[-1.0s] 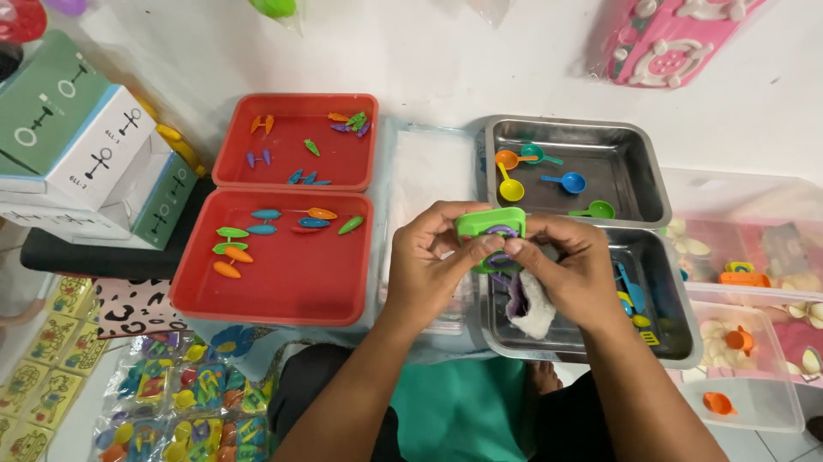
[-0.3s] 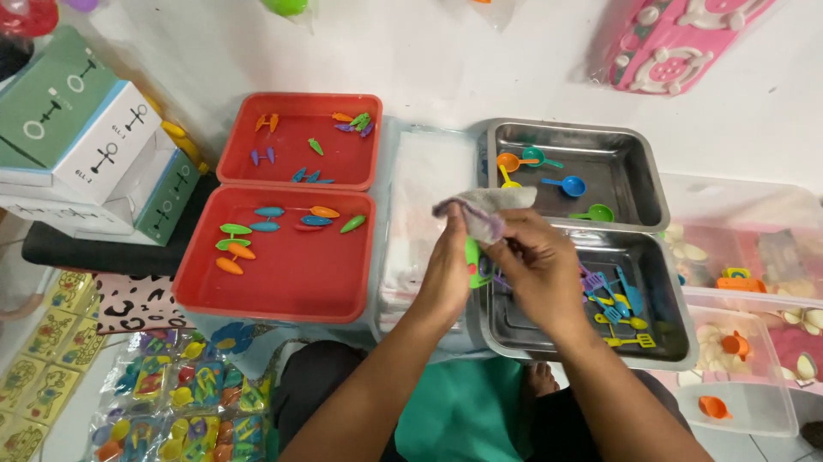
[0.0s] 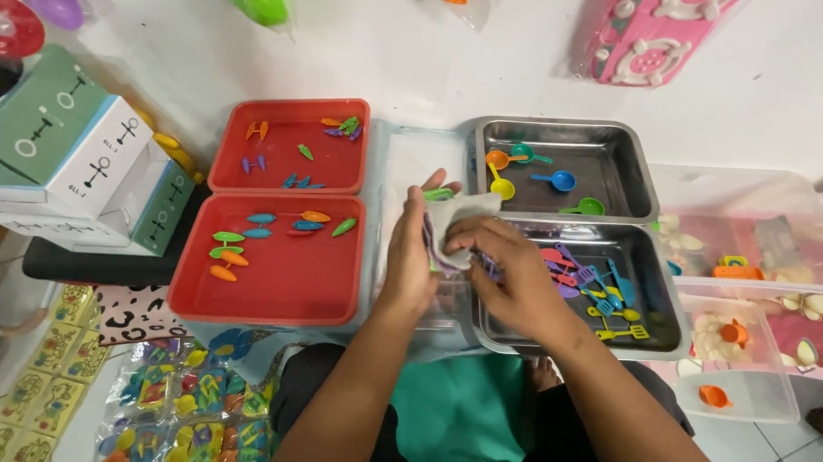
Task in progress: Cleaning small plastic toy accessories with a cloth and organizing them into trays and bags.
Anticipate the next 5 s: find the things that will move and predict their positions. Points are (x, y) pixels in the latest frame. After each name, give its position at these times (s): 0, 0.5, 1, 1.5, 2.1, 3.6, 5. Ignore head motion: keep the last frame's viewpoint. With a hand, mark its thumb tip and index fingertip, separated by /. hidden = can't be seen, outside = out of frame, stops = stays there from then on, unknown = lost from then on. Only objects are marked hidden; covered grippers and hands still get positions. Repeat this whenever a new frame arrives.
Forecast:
green toy stove: (438, 225) (421, 212) (427, 219) stops
grey cloth with purple edge: (457, 225) (535, 230) (547, 233) (456, 206) (478, 203) (492, 222) (484, 211)
small purple toy cup: hidden (705, 321) (705, 321) (705, 321) (682, 329) (519, 207) (510, 211)
left hand: (407, 189)/(437, 174) (433, 202)/(415, 167) (537, 249)/(537, 210) (446, 197)/(446, 173) (470, 196)/(472, 171) (469, 215)/(504, 205) (461, 228)/(495, 216)
right hand: (473, 264)/(451, 249) (557, 220)/(550, 220) (581, 225)/(577, 213) (789, 348)/(801, 329) (673, 334)/(679, 336) (506, 230)/(517, 195) (494, 230)/(509, 192)

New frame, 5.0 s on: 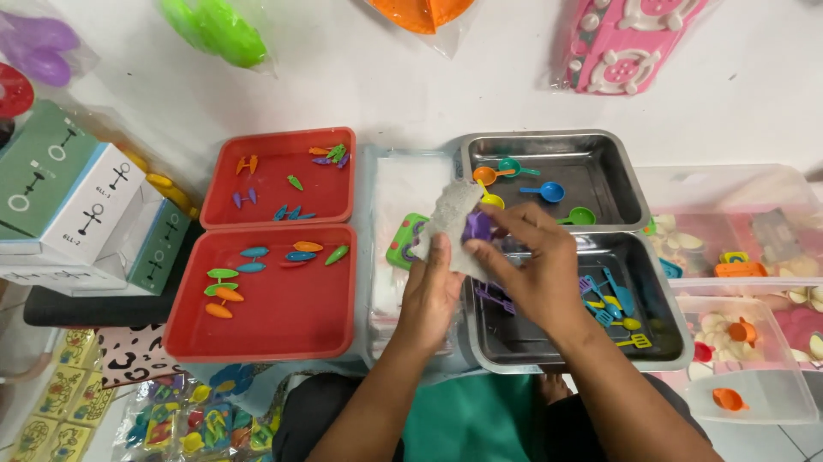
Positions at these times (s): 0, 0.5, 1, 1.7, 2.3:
grey cloth with purple edge: (455, 228) (464, 233) (469, 256) (454, 264) (455, 261)
small purple toy cup: (480, 227) (489, 212) (475, 228) (463, 257) (465, 250)
left hand: (434, 247)/(468, 233) (455, 261)/(471, 227) (467, 252)/(474, 250) (435, 247)/(464, 254) (438, 241)/(469, 244)
right hand: (464, 248)/(474, 210) (477, 236)/(491, 196) (477, 253)/(480, 209) (455, 280)/(456, 235) (457, 278)/(465, 221)

